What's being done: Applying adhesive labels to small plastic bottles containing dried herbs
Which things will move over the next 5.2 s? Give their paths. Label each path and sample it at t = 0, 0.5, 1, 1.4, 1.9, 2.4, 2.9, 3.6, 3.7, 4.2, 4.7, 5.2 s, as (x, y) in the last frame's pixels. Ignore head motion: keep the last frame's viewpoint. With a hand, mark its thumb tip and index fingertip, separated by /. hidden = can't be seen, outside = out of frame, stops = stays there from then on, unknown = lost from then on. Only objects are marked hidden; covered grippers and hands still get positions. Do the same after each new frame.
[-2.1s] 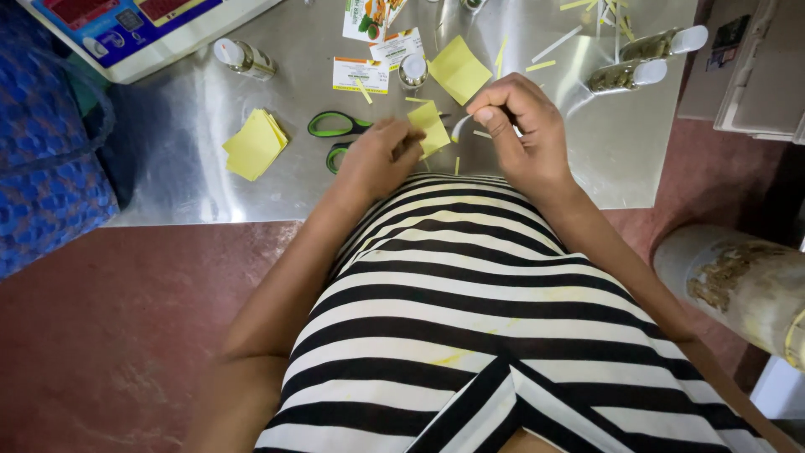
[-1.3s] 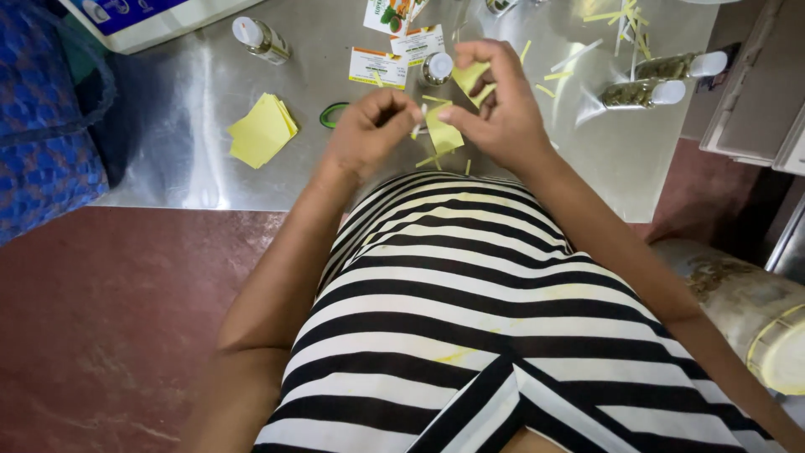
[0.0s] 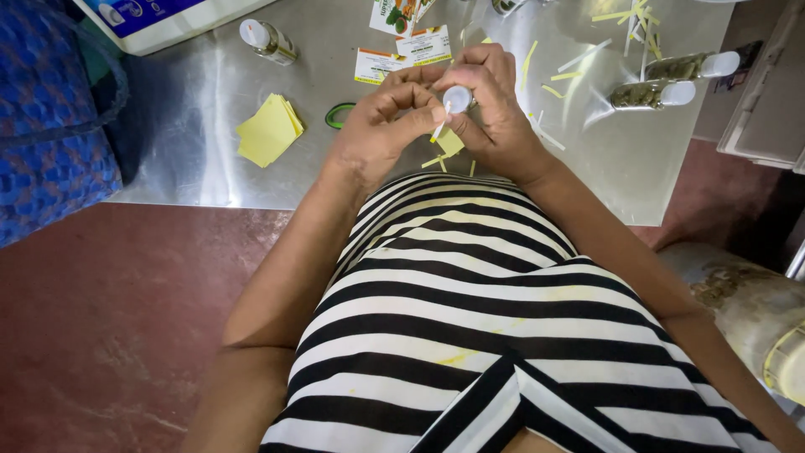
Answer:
small white-capped herb bottle: (460, 99) (462, 107) (467, 99) (469, 97) (469, 94) (466, 98) (473, 106) (483, 112) (476, 111) (485, 140) (507, 152) (530, 188)
thin white adhesive strip: (439, 128) (439, 139) (438, 137) (438, 137) (436, 134) (439, 132) (452, 128) (509, 96) hidden hidden hidden hidden
left hand: (444, 114)/(436, 120) (445, 123)/(436, 128) (445, 121)/(433, 127) (444, 121)/(432, 124) (443, 119)/(424, 124) (448, 114)/(423, 125) (458, 118)/(441, 125) (458, 126)/(463, 116) (467, 130)/(469, 93) (476, 134)/(478, 89) (494, 140)/(499, 91) (510, 192)/(510, 165)
right hand: (442, 110)/(437, 85) (444, 110)/(438, 92) (447, 98)/(438, 89) (449, 91)/(440, 89) (448, 89)/(439, 85) (458, 102)/(444, 84) (471, 122)/(454, 93) (504, 71)/(487, 97) (513, 54)/(478, 92) (471, 139)/(454, 108) (507, 139)/(461, 106) (543, 186)/(483, 178)

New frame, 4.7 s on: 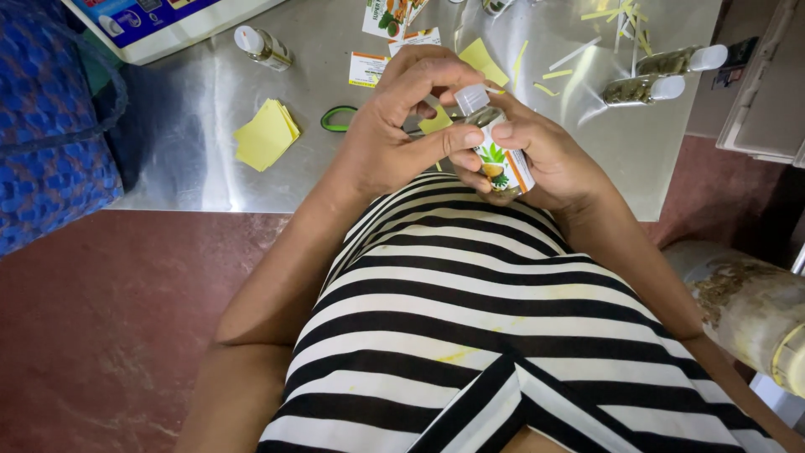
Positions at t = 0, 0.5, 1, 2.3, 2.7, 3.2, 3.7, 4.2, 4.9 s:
small white-capped herb bottle: (493, 146) (516, 180) (526, 217) (460, 188) (412, 165) (224, 66) (215, 54) (222, 60) (222, 60)
left hand: (478, 133)/(481, 85) (494, 184)/(493, 156) (503, 224)/(517, 198) (467, 191)/(479, 144) (404, 179)/(398, 141) (208, 59)/(184, 46) (210, 62)/(172, 20) (399, 141)/(388, 125) (454, 64)/(456, 52)
right hand: (492, 133)/(446, 102) (527, 177)/(470, 172) (534, 211)/(496, 229) (454, 216)/(433, 189) (403, 193)/(386, 145) (404, 162)/(398, 132) (481, 170)/(477, 157) (568, 171)/(562, 166) (501, 145)/(499, 104)

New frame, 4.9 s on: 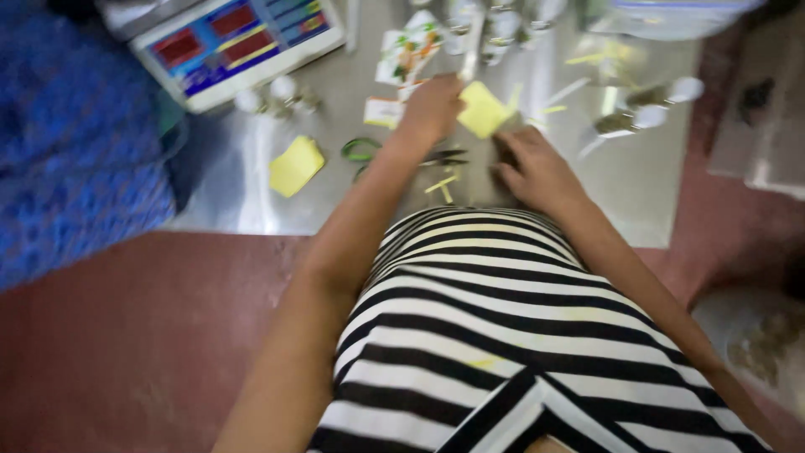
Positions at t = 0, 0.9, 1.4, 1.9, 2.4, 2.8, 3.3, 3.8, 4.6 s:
larger yellow backing sheet: (482, 109) (288, 150) stops
Super Herbs picture label: (396, 59) (396, 59) (396, 55) (397, 61) (399, 68) (421, 79) (459, 130) (460, 144) (464, 131)
yellow-backed text label: (382, 113) (382, 113) (382, 113) (382, 113) (382, 113) (404, 116) (400, 105) (392, 87) (392, 87)
left hand: (459, 104)/(460, 94) (274, 175)/(261, 183) (394, 77)/(389, 51) (404, 79)/(385, 46) (405, 88)/(388, 56) (423, 74)/(412, 50) (444, 109)/(443, 116) (448, 128)/(451, 133) (404, 137)/(412, 136)
right hand: (498, 169)/(494, 134) (510, 168)/(508, 146) (526, 178)/(520, 164) (533, 179)/(525, 167) (520, 178)/(512, 167) (508, 165)/(499, 146) (468, 126)/(477, 145) (455, 150)/(468, 143) (483, 112)/(477, 134)

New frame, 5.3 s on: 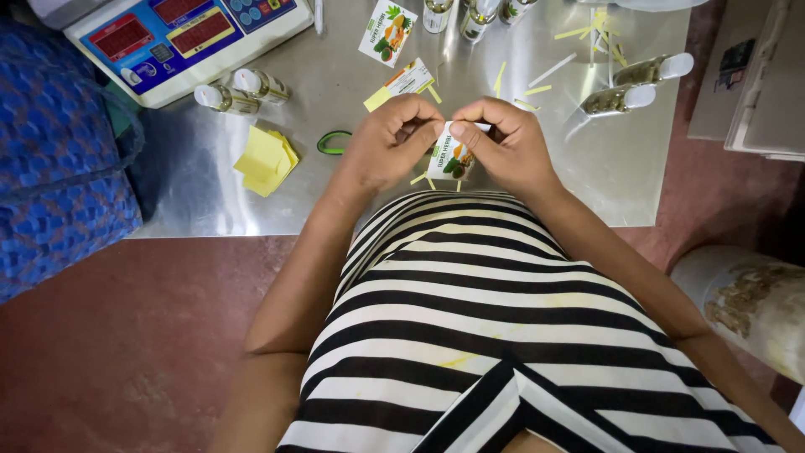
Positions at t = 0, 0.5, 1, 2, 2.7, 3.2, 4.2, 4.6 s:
left hand: (437, 125)/(442, 126) (434, 133)/(434, 131) (436, 131)/(436, 127) (440, 137)/(436, 139) (431, 132)/(425, 141) (428, 131)/(426, 140) (435, 122)/(430, 134) (437, 127)/(433, 133)

